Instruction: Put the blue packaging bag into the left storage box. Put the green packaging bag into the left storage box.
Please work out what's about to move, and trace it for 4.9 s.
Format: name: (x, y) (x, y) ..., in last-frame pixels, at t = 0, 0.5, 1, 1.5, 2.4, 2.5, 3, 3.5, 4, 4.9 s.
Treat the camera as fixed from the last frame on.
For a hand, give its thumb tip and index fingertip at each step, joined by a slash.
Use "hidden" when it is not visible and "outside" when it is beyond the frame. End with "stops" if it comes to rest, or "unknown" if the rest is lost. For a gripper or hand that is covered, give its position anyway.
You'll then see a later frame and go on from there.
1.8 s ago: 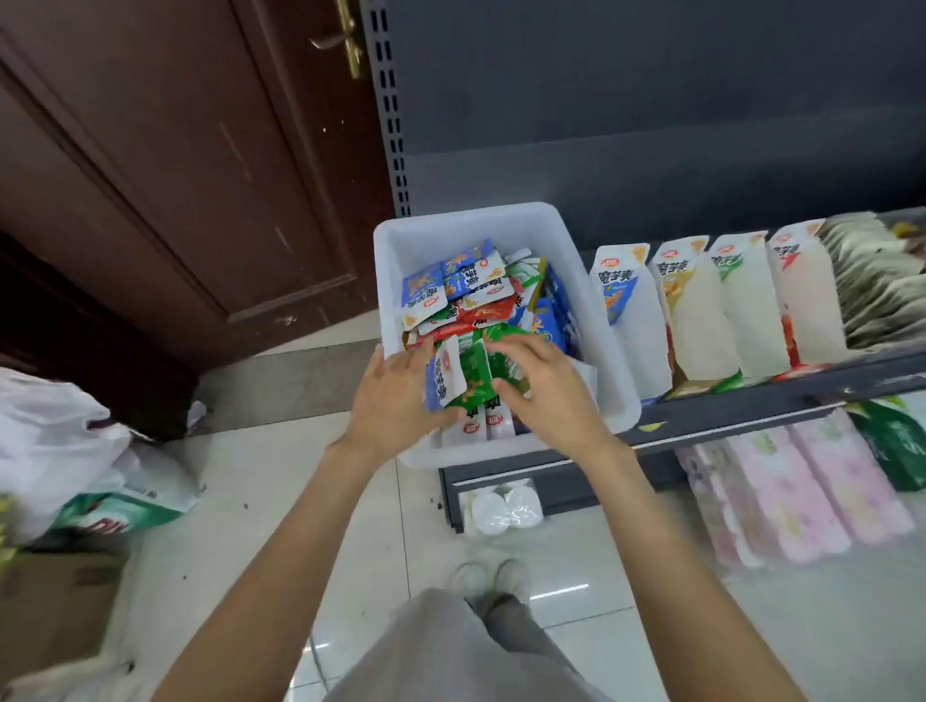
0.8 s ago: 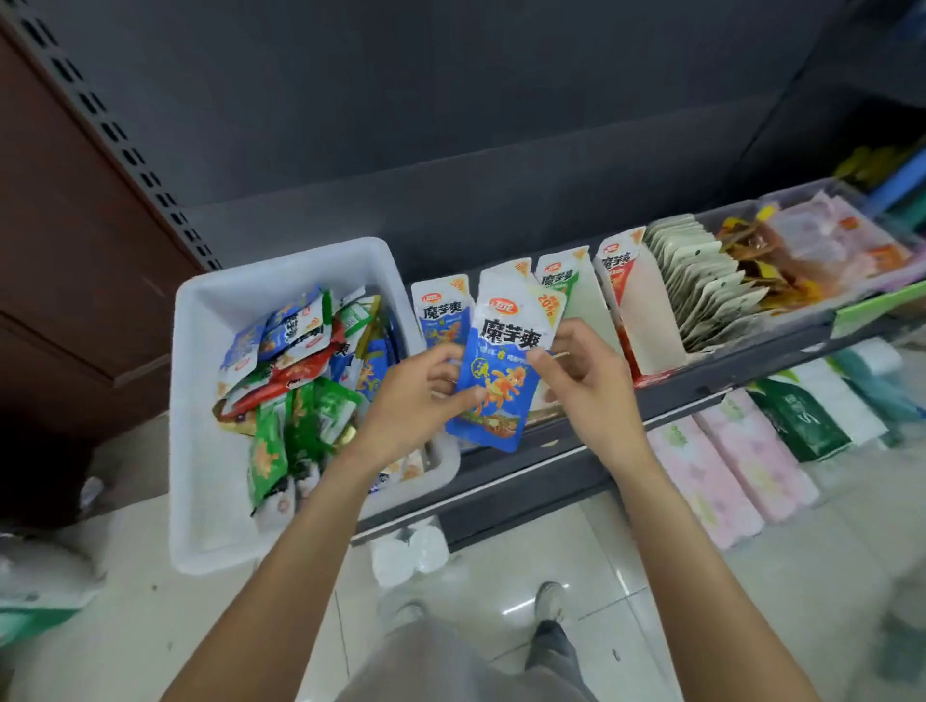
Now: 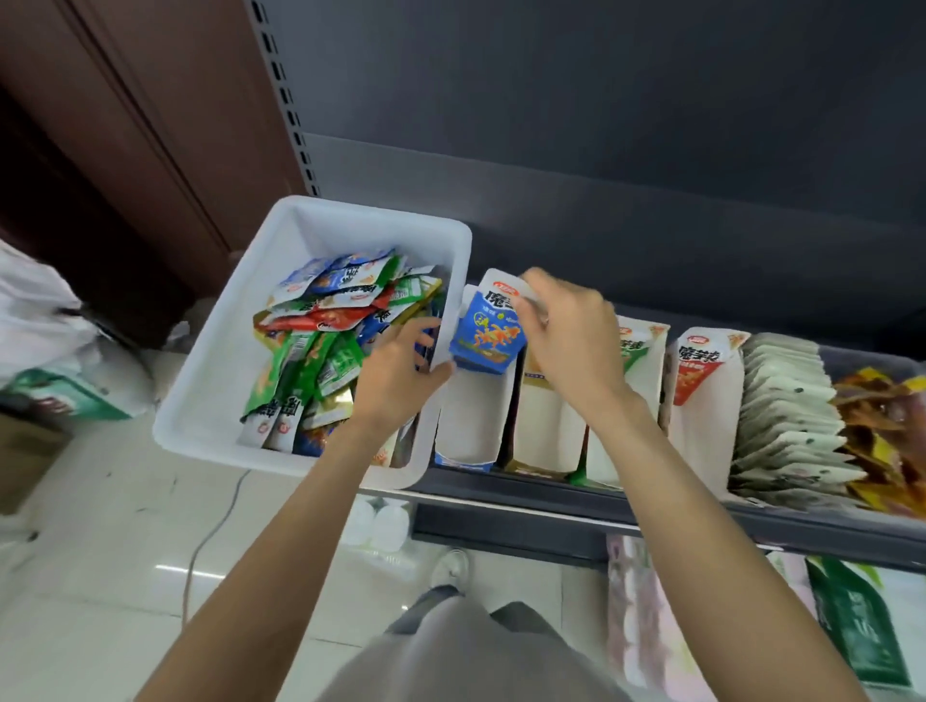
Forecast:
blue snack packet: (493, 324) (495, 321) (507, 300) (481, 343) (487, 333) stops
blue snack packet: hidden hidden hidden hidden hidden hidden (226, 336) (220, 378) stops
green snack packet: (272, 388) (272, 388) (272, 388) (272, 388) (272, 388) (272, 388) (272, 388) (258, 298) (476, 357) (625, 372)
left hand: (452, 359)/(440, 318) (450, 362)/(448, 318) (446, 362)/(448, 314) (448, 362)/(449, 315) (341, 344)/(345, 347) (283, 347)/(275, 346) (209, 295)/(201, 306) (201, 237)/(201, 268) (359, 423)/(406, 382) (598, 405)/(597, 344)
right hand: (522, 296)/(527, 294) (515, 268)/(516, 270) (542, 263)/(538, 266) (497, 319)/(499, 314) (458, 348)/(444, 346) (406, 365)/(390, 358) (276, 340)/(281, 294) (279, 350)/(268, 337) (464, 349)/(477, 325) (659, 347)/(659, 338)

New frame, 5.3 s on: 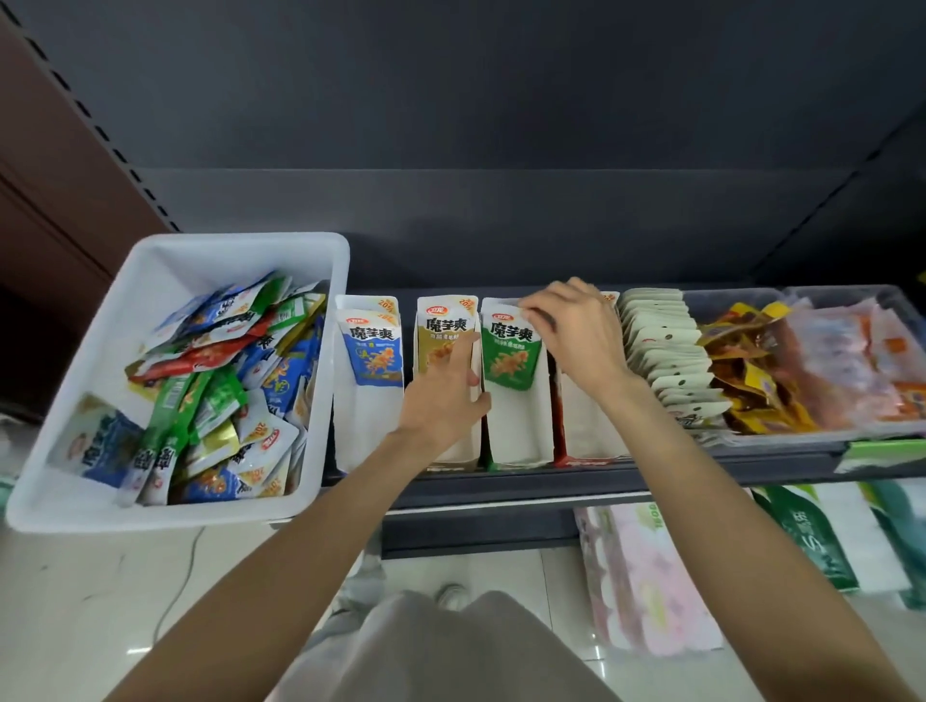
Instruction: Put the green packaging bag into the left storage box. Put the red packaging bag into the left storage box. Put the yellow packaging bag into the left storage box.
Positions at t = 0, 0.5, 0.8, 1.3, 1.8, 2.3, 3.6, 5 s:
red snack packet: (207, 350) (207, 350) (207, 350) (228, 370) (217, 397) (319, 368) (594, 341) (578, 327)
red snack packet: hidden hidden hidden hidden hidden (196, 392) (196, 392) (423, 358)
left hand: (490, 387)/(478, 329) (424, 355)/(429, 328) (216, 388)/(193, 348) (216, 406)/(220, 385) (189, 394)/(177, 390) (264, 385)/(273, 362) (467, 366)/(465, 341) (373, 376)/(365, 368)
right hand: (531, 309)/(528, 308) (473, 338)/(470, 329) (264, 367)/(245, 343) (248, 387)/(238, 371) (228, 425)/(221, 415) (327, 352)/(338, 324) (567, 337)/(552, 315) (454, 344)/(454, 325)

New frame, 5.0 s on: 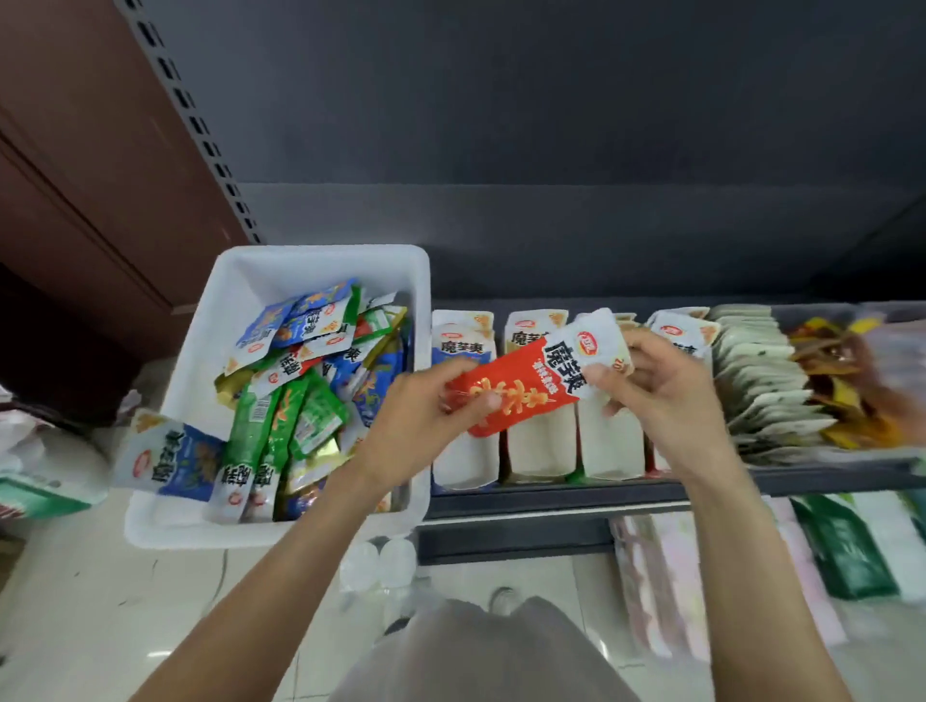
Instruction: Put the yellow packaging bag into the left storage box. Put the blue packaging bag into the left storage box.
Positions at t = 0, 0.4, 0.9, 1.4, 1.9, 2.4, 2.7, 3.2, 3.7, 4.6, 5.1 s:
red snack packet: (538, 375) (718, 356) (685, 375) stops
green snack packet: (318, 415) (318, 415) (318, 415) (312, 399) (305, 382) (442, 371) (661, 366) (604, 363) (601, 351) stops
yellow snack packet: (317, 463) (317, 463) (317, 463) (317, 463) (317, 463) (317, 463) (317, 463) (317, 463) (317, 463) (303, 405) (422, 400)
left hand: (503, 394)/(491, 386) (663, 394)/(640, 355) (648, 379)/(639, 349) (359, 410)/(339, 370) (294, 385)/(292, 391) (377, 383)/(369, 408) (558, 395)/(554, 388) (581, 397)/(569, 355) (482, 382)/(483, 366) (296, 427)/(277, 403) (376, 425)/(372, 424)
right hand: (587, 364)/(587, 345) (774, 341)/(774, 320) (710, 341)/(697, 319) (404, 381)/(387, 373) (343, 403)/(323, 349) (486, 355)/(483, 340) (712, 348)/(719, 345) (631, 332)/(628, 321) (572, 365)/(558, 356) (310, 384)/(317, 376) (455, 384)/(454, 363)

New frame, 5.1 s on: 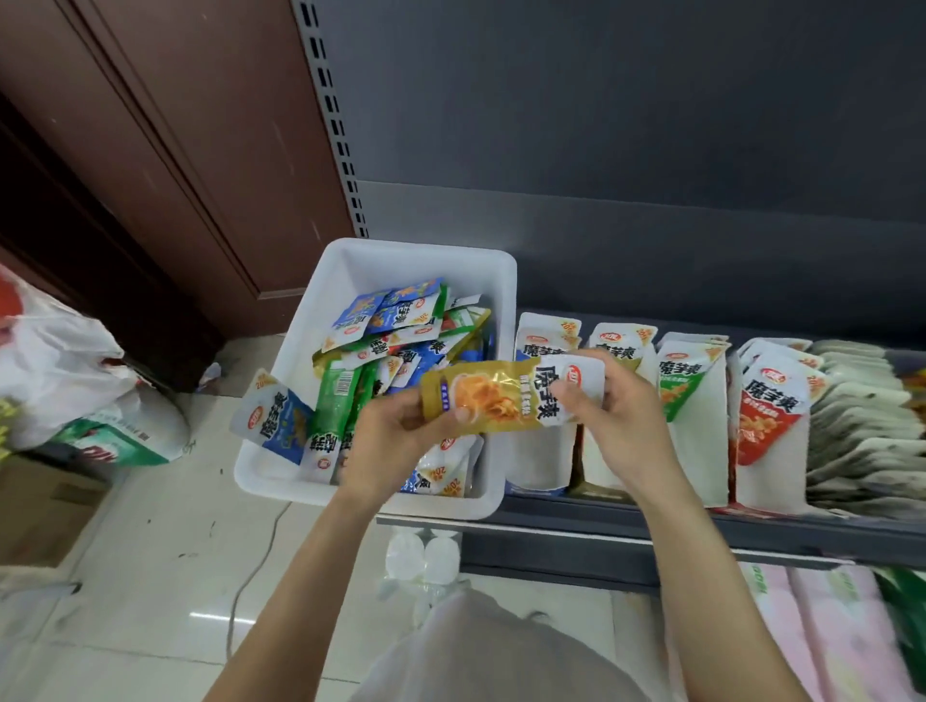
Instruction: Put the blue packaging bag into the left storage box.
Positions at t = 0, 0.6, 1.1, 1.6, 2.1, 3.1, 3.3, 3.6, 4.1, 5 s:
yellow snack packet: (511, 394) (616, 385) (611, 387) (607, 390) (607, 390) (607, 390) (607, 390) hidden hidden hidden
yellow snack packet: (406, 428) (406, 428) (406, 428) (408, 430) (389, 378) (659, 386) (619, 380) (605, 392) (605, 365) (611, 363)
yellow snack packet: hidden hidden hidden hidden (427, 429) (427, 429) (427, 429) (427, 429) (427, 429) (453, 403)
left hand: (469, 410)/(464, 408) (595, 410)/(582, 385) (566, 391)/(559, 383) (409, 465)/(400, 421) (370, 397)/(375, 391) (578, 338)/(585, 324) (580, 368)/(583, 348) (599, 410)/(584, 365) (579, 392)/(566, 361) (443, 411)/(435, 394)
right hand: (549, 381)/(551, 360) (657, 350)/(644, 324) (635, 350)/(628, 341) (415, 443)/(423, 390) (462, 359)/(462, 360) (667, 361)/(665, 345) (626, 358)/(612, 337) (615, 364)/(602, 334) (613, 365)/(610, 329) (468, 383)/(488, 325)

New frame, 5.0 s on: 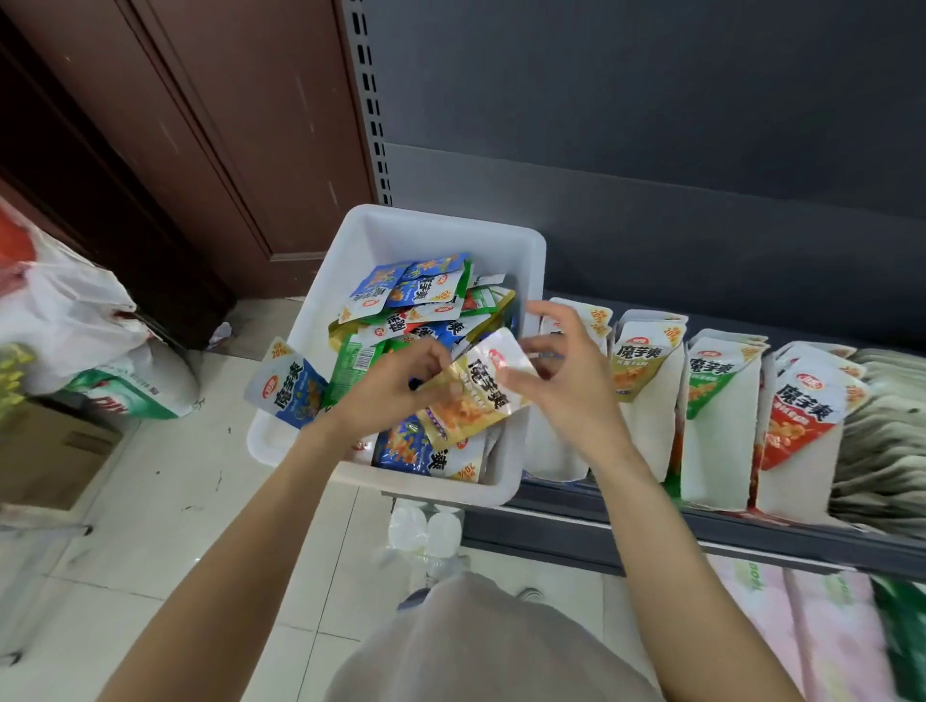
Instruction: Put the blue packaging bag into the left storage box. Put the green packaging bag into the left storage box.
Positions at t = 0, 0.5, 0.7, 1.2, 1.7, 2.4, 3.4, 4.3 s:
yellow snack packet: (475, 388) (683, 413) (732, 387) (639, 367) stops
blue snack packet: (427, 452) (427, 452) (427, 452) (427, 452) (436, 445) (475, 408) (564, 361) (565, 358)
blue snack packet: hidden (460, 379) (460, 379) (460, 379) (460, 379) hidden hidden (443, 402)
left hand: (464, 395)/(456, 376) (615, 413)/(619, 395) (614, 399)/(609, 364) (614, 399)/(604, 345) (410, 421)/(409, 385) (463, 399)/(465, 391) (549, 332)/(541, 325) (447, 433)/(438, 395)
right hand: (493, 369)/(518, 309) (742, 378)/(745, 378) (781, 352)/(784, 356) (715, 321)/(708, 302) (464, 426)/(465, 399) (525, 375)/(528, 366) (603, 333)/(601, 319) (468, 403)/(458, 394)

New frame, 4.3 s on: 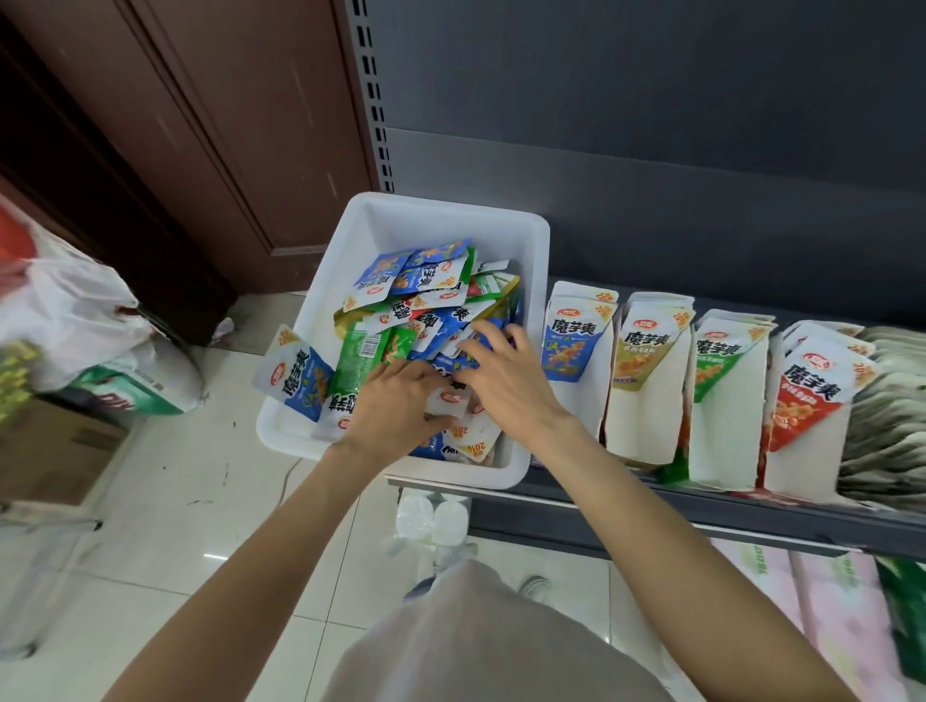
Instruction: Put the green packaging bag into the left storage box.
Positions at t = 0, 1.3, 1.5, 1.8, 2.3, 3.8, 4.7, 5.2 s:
blue snack packet: (450, 388) (620, 314) (597, 334) (575, 343) (574, 343) hidden hidden hidden
blue snack packet: hidden (470, 414) (470, 414) (470, 414) (456, 410) (596, 349) (581, 335) (581, 335)
blue snack packet: hidden hidden hidden hidden hidden (434, 396) (459, 414) (501, 377)
left hand: (455, 418)/(445, 382) (569, 330)/(575, 318) (560, 328)/(562, 321) (550, 313)/(551, 306) (445, 414)/(448, 400) (557, 343)/(551, 340) (463, 441)/(475, 375) (484, 374)/(481, 355)
right hand: (475, 389)/(464, 380) (659, 283)/(659, 278) (630, 305)/(629, 300) (602, 313)/(603, 307) (469, 418)/(467, 387) (609, 329)/(609, 320) (478, 437)/(506, 417) (529, 329)/(540, 338)

